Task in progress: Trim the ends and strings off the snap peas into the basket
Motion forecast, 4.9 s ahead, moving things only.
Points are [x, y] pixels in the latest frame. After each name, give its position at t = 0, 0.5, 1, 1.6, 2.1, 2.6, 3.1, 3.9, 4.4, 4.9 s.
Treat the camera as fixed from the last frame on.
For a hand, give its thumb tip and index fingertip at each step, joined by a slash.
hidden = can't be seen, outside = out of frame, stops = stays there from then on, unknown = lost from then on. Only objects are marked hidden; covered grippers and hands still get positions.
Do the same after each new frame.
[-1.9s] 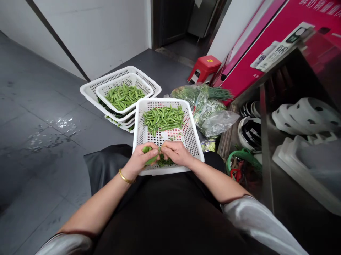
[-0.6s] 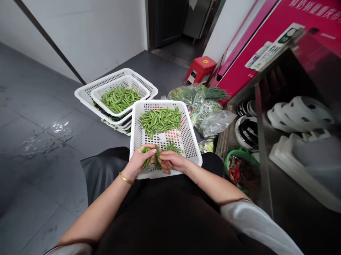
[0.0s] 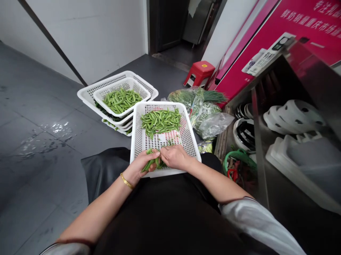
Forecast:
bunch of snap peas: [150, 161] [144, 149] [147, 156] [149, 152] [137, 149] [145, 153] [149, 163] [149, 162] [150, 150] [135, 151]
snap pea pod: [158, 160] [157, 150] [156, 157] hidden hidden hidden hidden hidden hidden hidden
snap pea pod: hidden hidden hidden hidden [162, 127] [156, 149] [159, 158] [160, 152] [159, 152] hidden
left hand: [161, 154]/[158, 157] [155, 149]/[151, 149] [158, 163]/[159, 158] [159, 157]/[159, 157] [144, 143]/[147, 143] [155, 145]/[154, 146] [160, 155]/[159, 156] [161, 157]/[157, 158] [160, 155]/[158, 154] [142, 144]/[142, 144]
right hand: [160, 155]/[164, 156] [160, 153]/[162, 153] [161, 155]/[166, 158] [154, 150]/[158, 154] [164, 130]/[165, 127] [158, 153]/[162, 155] [159, 151]/[162, 152] [164, 146]/[168, 154] [161, 150]/[164, 157] [170, 133]/[168, 131]

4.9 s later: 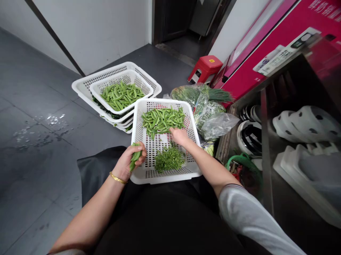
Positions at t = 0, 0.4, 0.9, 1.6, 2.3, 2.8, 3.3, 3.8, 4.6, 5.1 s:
bunch of snap peas: [135, 157] [142, 158] [145, 162] [149, 167] [149, 165] [123, 132] hidden hidden hidden hidden
snap pea pod: [169, 130] [161, 141] [154, 143] [159, 162] [159, 152] hidden hidden hidden hidden hidden
snap pea pod: hidden hidden hidden hidden hidden hidden hidden [157, 150] [164, 176] [158, 147]
left hand: [144, 148]/[143, 149] [156, 151]/[152, 151] [157, 152]/[151, 154] [161, 158]/[161, 160] [157, 152]/[152, 155] [128, 119]/[125, 122] unknown
right hand: [173, 135]/[171, 132] [167, 144]/[169, 143] [163, 165]/[164, 165] [164, 154]/[167, 156] [163, 153]/[162, 158] [162, 165]/[162, 163] [162, 134]/[161, 132] [161, 162]/[158, 161] [167, 162]/[169, 164] [183, 146]/[184, 147]

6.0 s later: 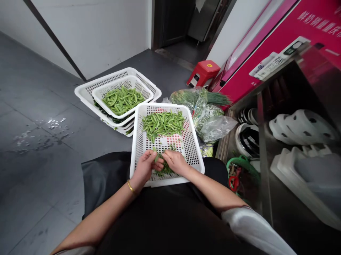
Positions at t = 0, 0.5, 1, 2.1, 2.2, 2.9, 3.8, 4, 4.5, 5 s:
bunch of snap peas: hidden hidden hidden hidden [152, 165] [152, 164] [144, 153] [140, 158] [151, 165] [152, 169]
snap pea pod: [158, 157] [151, 159] hidden hidden hidden hidden hidden hidden hidden hidden
snap pea pod: hidden hidden hidden hidden hidden hidden hidden hidden [161, 152] [158, 174]
left hand: [157, 153]/[154, 158] [155, 156]/[155, 152] [147, 152]/[147, 160] [160, 156]/[160, 158] [158, 160]/[161, 162] [158, 153]/[155, 157] [148, 152]/[146, 158] [138, 154]/[143, 159] [158, 152]/[160, 157] [163, 169]/[166, 168]
right hand: [164, 154]/[168, 161] [173, 130]/[173, 124] [175, 134]/[174, 131] [164, 164]/[161, 162] [166, 154]/[164, 152] [172, 154]/[175, 157] [171, 158]/[174, 161] [169, 151]/[174, 149] [168, 144]/[169, 146] [177, 158]/[176, 162]

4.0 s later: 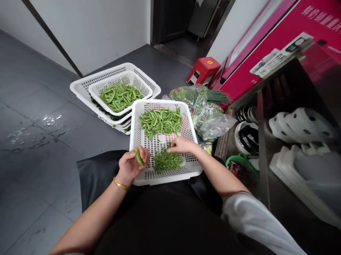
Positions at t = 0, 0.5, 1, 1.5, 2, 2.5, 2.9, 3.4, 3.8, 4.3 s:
bunch of snap peas: [139, 157] [149, 163] [151, 167] [156, 180] [131, 160] [142, 154] [147, 163] [148, 183] [151, 187] [138, 172]
snap pea pod: hidden [160, 150] [157, 173] hidden hidden hidden hidden hidden hidden hidden
snap pea pod: hidden hidden hidden hidden hidden [162, 137] [155, 173] [157, 189] [158, 201] [154, 176]
left hand: [137, 153]/[141, 158] [157, 150]/[159, 155] [162, 167]/[166, 167] [167, 185]/[164, 186] [135, 150]/[137, 154] [154, 152]/[154, 152] [160, 165]/[160, 167] [158, 183]/[159, 183] [163, 195]/[163, 191] [150, 171]/[147, 170]
right hand: [168, 150]/[174, 147] [167, 142]/[168, 144] [176, 157]/[175, 161] [163, 175]/[168, 178] [166, 169]/[165, 165] [163, 142]/[165, 141] [163, 161]/[164, 163] [162, 174]/[164, 174] [162, 182]/[166, 183] [173, 167]/[171, 161]

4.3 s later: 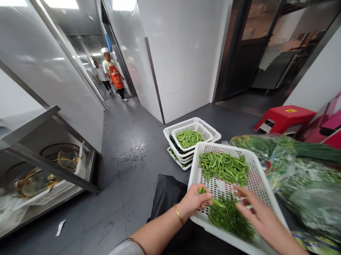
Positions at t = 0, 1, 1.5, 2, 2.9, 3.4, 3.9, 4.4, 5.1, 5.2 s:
bunch of snap peas: [202, 191] [195, 180] [203, 187] [203, 195] [212, 195] [209, 200] [214, 199] [201, 184] [208, 196] [209, 198]
left hand: [214, 193]/[209, 195] [199, 174]/[199, 177] [212, 184]/[207, 190] [216, 196]/[217, 198] [227, 204]/[228, 205] [222, 206]/[226, 211] [219, 188]/[221, 201] [204, 176]/[208, 174] [221, 194]/[218, 196] [222, 199]/[218, 200]
right hand: [239, 205]/[236, 199] [235, 211]/[236, 207] [241, 179]/[243, 181] [240, 177]/[242, 179] [223, 222]/[225, 232] [233, 208]/[229, 195] [223, 193]/[223, 201] [219, 170]/[228, 176] [226, 196]/[225, 199] [228, 194]/[228, 200]

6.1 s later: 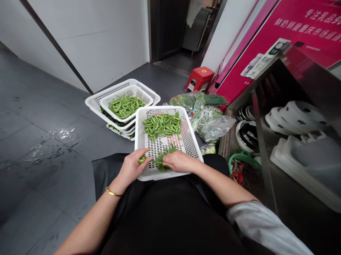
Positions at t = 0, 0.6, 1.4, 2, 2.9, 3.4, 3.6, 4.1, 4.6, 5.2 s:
bunch of snap peas: [142, 159] [140, 149] [148, 153] [148, 164] [156, 171] [136, 153] [142, 156] [150, 160] [152, 170] [152, 170]
snap pea pod: hidden hidden [158, 155] [161, 163] hidden hidden hidden hidden hidden hidden
snap pea pod: hidden hidden hidden hidden hidden hidden [149, 135] [161, 157] [157, 173] [158, 173]
left hand: [154, 161]/[154, 154] [144, 141]/[143, 144] [159, 149]/[157, 154] [159, 157]/[159, 158] [165, 177]/[163, 176] [140, 145]/[143, 142] [149, 150]/[148, 149] [157, 150]/[159, 151] [162, 161]/[162, 169] [162, 161]/[162, 168]
right hand: [162, 164]/[166, 165] [165, 151]/[166, 154] [159, 159]/[162, 157] [165, 167]/[166, 169] [162, 170]/[167, 174] [158, 146]/[163, 146] [146, 134]/[154, 134] [164, 156]/[164, 165] [161, 162]/[167, 165] [165, 160]/[167, 162]

